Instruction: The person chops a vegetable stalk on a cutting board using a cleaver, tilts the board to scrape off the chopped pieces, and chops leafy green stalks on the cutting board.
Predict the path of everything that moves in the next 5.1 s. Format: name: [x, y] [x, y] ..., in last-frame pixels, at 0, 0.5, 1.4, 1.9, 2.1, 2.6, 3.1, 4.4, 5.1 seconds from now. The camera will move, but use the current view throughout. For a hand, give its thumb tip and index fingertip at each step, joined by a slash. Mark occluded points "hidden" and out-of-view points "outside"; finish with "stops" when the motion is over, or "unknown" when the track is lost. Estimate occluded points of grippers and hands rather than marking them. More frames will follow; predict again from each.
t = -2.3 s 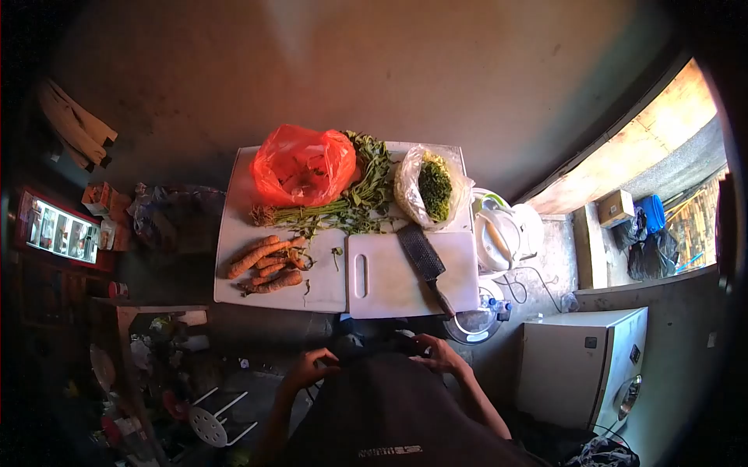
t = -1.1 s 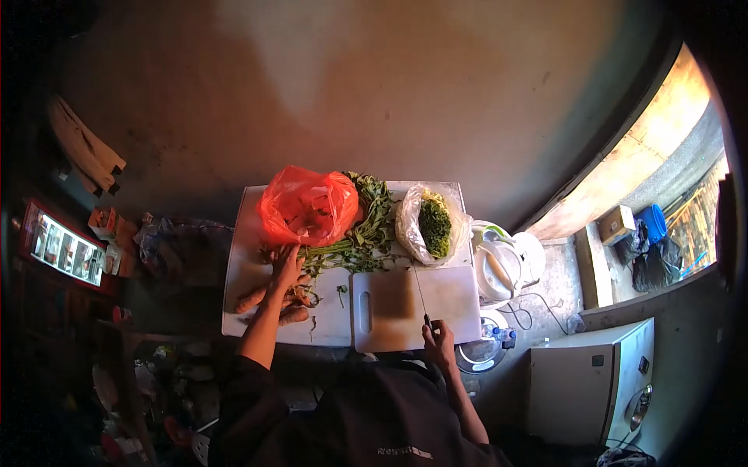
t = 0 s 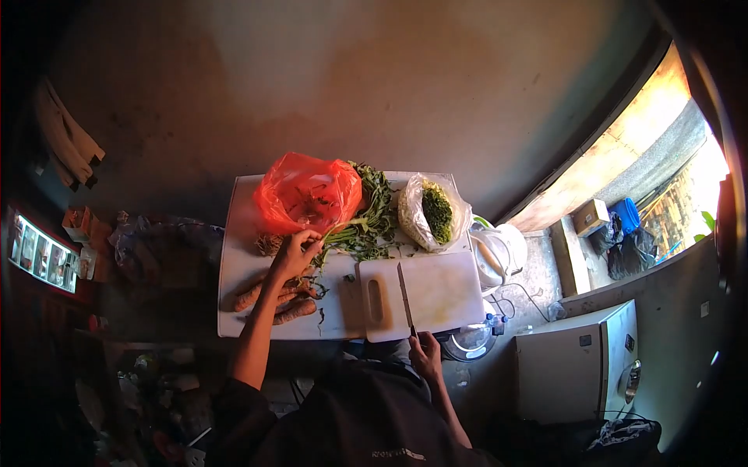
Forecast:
black dimpled cleaver: [407, 306] [416, 306] [420, 313] [413, 313] [413, 313] [426, 313] [426, 308] [434, 308] [400, 323]
thin green vegetable stalk: [324, 237] [360, 270] [394, 298] [389, 305] [389, 304] [400, 298] [374, 324] [398, 308] [401, 304]
left hand: [322, 243]/[320, 240] [362, 281]/[366, 282] [382, 317]/[380, 311] [378, 318]/[376, 312] [382, 313]/[381, 311] [386, 290]/[387, 290] [371, 284]/[378, 283] [391, 316]/[394, 310] [384, 315]/[386, 311]
right hand: [412, 338]/[413, 340] [418, 340]/[416, 346] [422, 348]/[420, 352] [418, 348]/[416, 353] [417, 350]/[416, 356] [416, 353]/[419, 353] [416, 349]/[418, 350] [431, 346]/[427, 350] [411, 366]/[418, 358]

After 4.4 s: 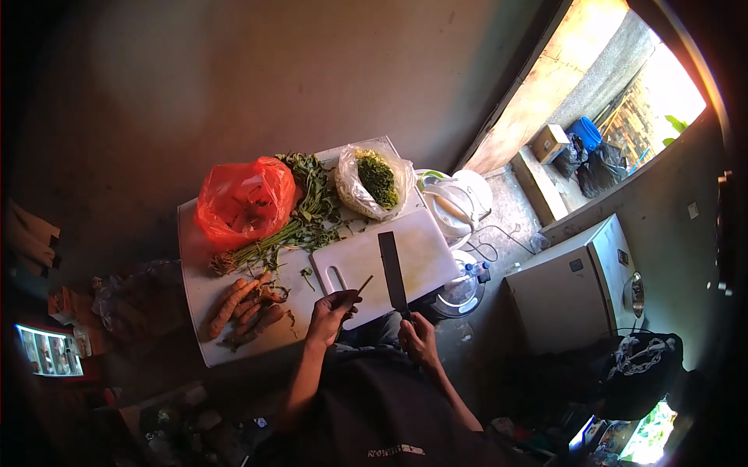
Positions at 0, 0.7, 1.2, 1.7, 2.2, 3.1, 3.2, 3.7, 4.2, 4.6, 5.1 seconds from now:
black dimpled cleaver: [394, 280] [362, 306] [357, 310] [354, 315] stops
left hand: [354, 300]/[356, 292] [345, 301]/[347, 296] [343, 306]/[345, 300] [343, 306]/[346, 297] [342, 310]/[346, 302] [337, 314]/[340, 305] [335, 311]/[338, 305] [337, 315]/[341, 307] [340, 315]/[341, 306] [334, 311]/[337, 306] [341, 331]/[347, 312]
right hand: [403, 320]/[402, 324] [388, 346]/[394, 336] [387, 348]/[393, 337] [387, 351]/[392, 340] [385, 353]/[391, 343] [382, 353]/[387, 343] [382, 353]/[387, 343] [388, 357]/[393, 346] [388, 358]/[392, 347] [383, 357]/[388, 346] [384, 351]/[390, 340]

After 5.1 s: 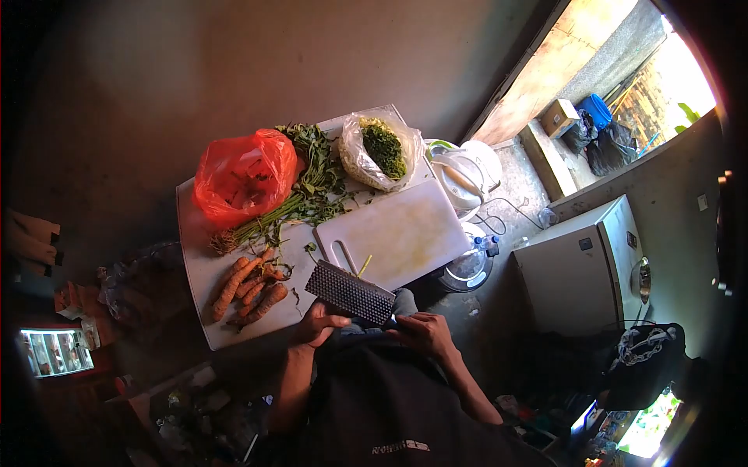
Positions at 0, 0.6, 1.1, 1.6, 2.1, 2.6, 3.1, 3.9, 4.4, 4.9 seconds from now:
left hand: [347, 313]/[353, 292] [350, 282]/[347, 278] [335, 294]/[338, 292] [345, 285]/[353, 277] [346, 300]/[350, 279] [339, 284]/[338, 276] [343, 294]/[340, 279] [340, 282]/[341, 275] [343, 287]/[346, 281] [338, 287]/[339, 278]

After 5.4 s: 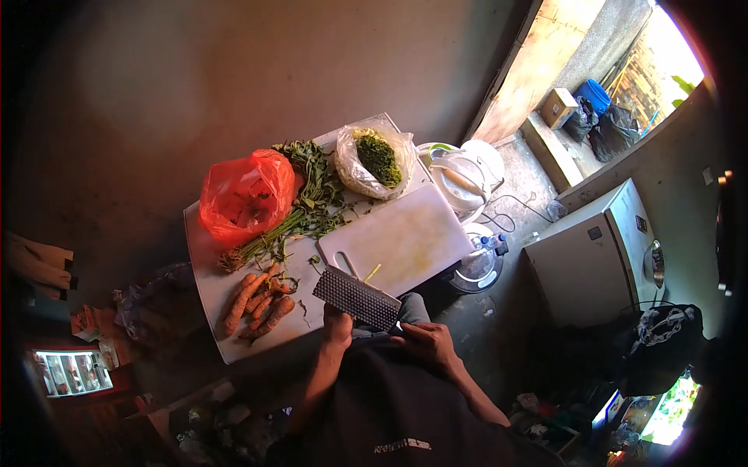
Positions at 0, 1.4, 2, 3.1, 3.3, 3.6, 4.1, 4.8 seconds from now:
black dimpled cleaver: [363, 302] [352, 297] [351, 298] [354, 295] stops
left hand: [346, 297]/[347, 289] [351, 300]/[346, 288] [345, 298]/[346, 290] [352, 303]/[352, 299] [356, 303]/[357, 297] [359, 304]/[361, 294] [353, 296]/[356, 289] [348, 293]/[356, 287]
right hand: [397, 341]/[404, 327] [387, 336]/[394, 322] stops

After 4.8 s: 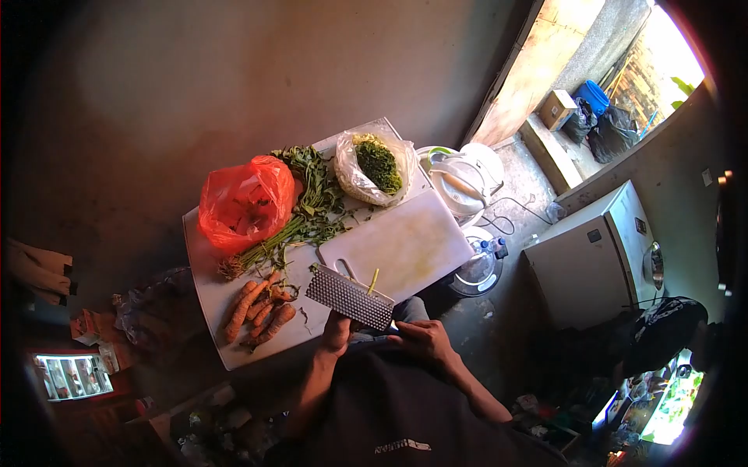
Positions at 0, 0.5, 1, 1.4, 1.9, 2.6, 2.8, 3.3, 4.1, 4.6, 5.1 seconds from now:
left hand: [350, 302]/[357, 296] [346, 309]/[352, 305] [343, 316]/[347, 315] [361, 292]/[354, 289] [361, 292]/[356, 290] [362, 296]/[360, 294] [358, 293]/[357, 291] [365, 287]/[358, 285] stops

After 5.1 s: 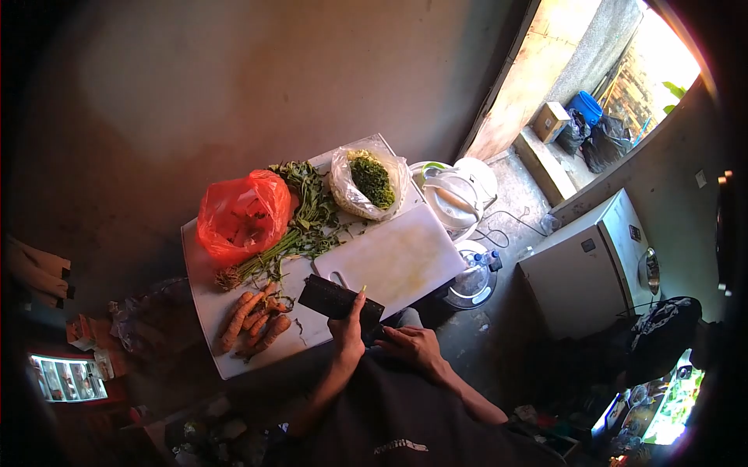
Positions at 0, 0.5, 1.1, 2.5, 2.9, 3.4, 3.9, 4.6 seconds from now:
black dimpled cleaver: [348, 306] [355, 305] [350, 304] [376, 280] [396, 275] [412, 275] [403, 274] [402, 279]
thin green vegetable stalk: [363, 290] [365, 291] hidden [348, 295] [347, 280] [363, 277] [362, 279] hidden
left hand: [362, 296]/[357, 296] [362, 298]/[358, 297] [349, 295]/[348, 295] [347, 301]/[349, 298] [349, 283]/[344, 278] [363, 281]/[363, 277] [356, 288]/[359, 279] [350, 265]/[350, 260]
right hand: [381, 345]/[386, 330] [388, 344]/[394, 330] [381, 343]/[388, 328] [393, 320]/[403, 309] [411, 311]/[413, 315] [425, 308]/[421, 315] [416, 308]/[413, 317] [412, 313]/[415, 322]

